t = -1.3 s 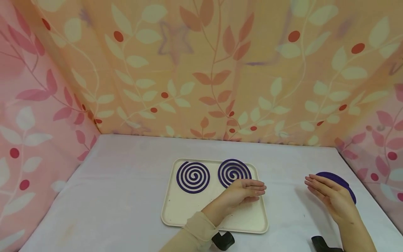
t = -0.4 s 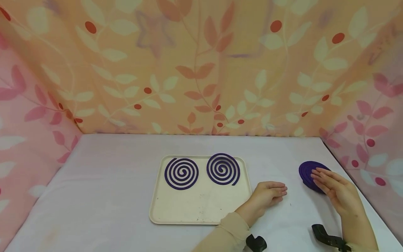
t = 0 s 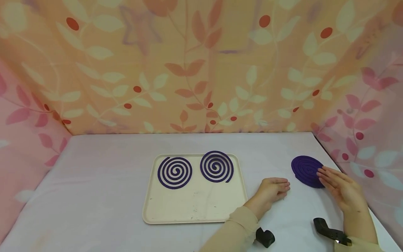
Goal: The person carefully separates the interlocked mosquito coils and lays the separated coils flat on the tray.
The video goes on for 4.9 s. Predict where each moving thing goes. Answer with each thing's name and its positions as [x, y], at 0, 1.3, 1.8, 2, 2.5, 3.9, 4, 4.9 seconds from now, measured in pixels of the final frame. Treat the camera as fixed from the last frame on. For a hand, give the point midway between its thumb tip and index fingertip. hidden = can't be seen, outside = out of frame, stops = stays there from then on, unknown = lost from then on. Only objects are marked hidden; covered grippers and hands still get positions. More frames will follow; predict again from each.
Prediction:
purple spiral mosquito coil: [309, 172] [309, 172] [309, 172] [308, 171] [303, 171] [304, 170] [304, 170] [298, 170]
purple spiral mosquito coil: [309, 172] [309, 172] [309, 172] [308, 171] [303, 171] [304, 170] [304, 170] [298, 170]
right hand: [328, 171] [341, 180] [339, 181] [337, 182] [330, 183] [326, 182] [326, 181] [321, 180]

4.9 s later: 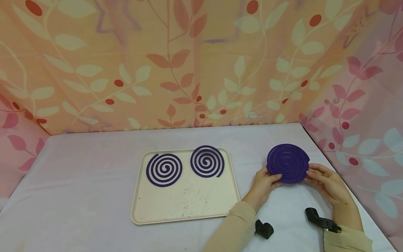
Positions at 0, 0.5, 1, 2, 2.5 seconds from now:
purple spiral mosquito coil: [288, 163] [289, 165] [283, 162] [265, 173] [244, 179]
purple spiral mosquito coil: [288, 163] [289, 165] [283, 162] [265, 173] [244, 179]
left hand: [281, 173] [281, 174] [275, 172] [255, 182] [232, 188]
right hand: [310, 171] [304, 170] [298, 167] [279, 170] [257, 177]

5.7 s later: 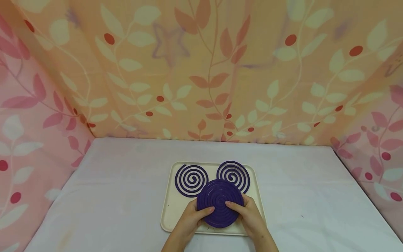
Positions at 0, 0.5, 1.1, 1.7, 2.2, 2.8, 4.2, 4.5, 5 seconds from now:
left hand: [215, 205] [215, 205] [215, 208] [216, 208] [211, 205] [210, 200] stops

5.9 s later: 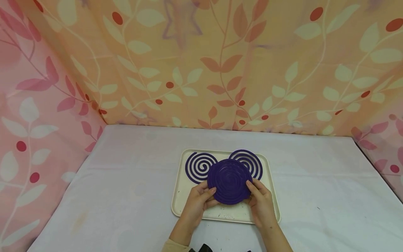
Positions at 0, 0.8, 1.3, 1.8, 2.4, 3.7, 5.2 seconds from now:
purple spiral mosquito coil: [230, 181] [227, 183] [226, 183] [223, 186] [223, 188] [218, 189] [200, 196]
purple spiral mosquito coil: [230, 181] [228, 183] [227, 183] [226, 185] [226, 186] [235, 185] [245, 198]
left hand: [217, 186] [210, 182] [208, 182] [207, 183] [208, 183] [205, 182] [183, 183]
right hand: [246, 181] [245, 182] [245, 183] [242, 185] [240, 186] [252, 184] [262, 189]

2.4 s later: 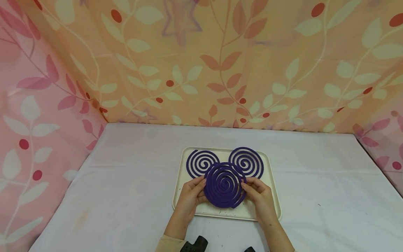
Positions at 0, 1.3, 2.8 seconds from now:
purple spiral mosquito coil: [224, 185] [219, 187] [201, 194]
purple spiral mosquito coil: [227, 184] [236, 183] [246, 195]
left hand: [208, 181] [206, 180] [184, 181]
right hand: [241, 184] [253, 182] [263, 186]

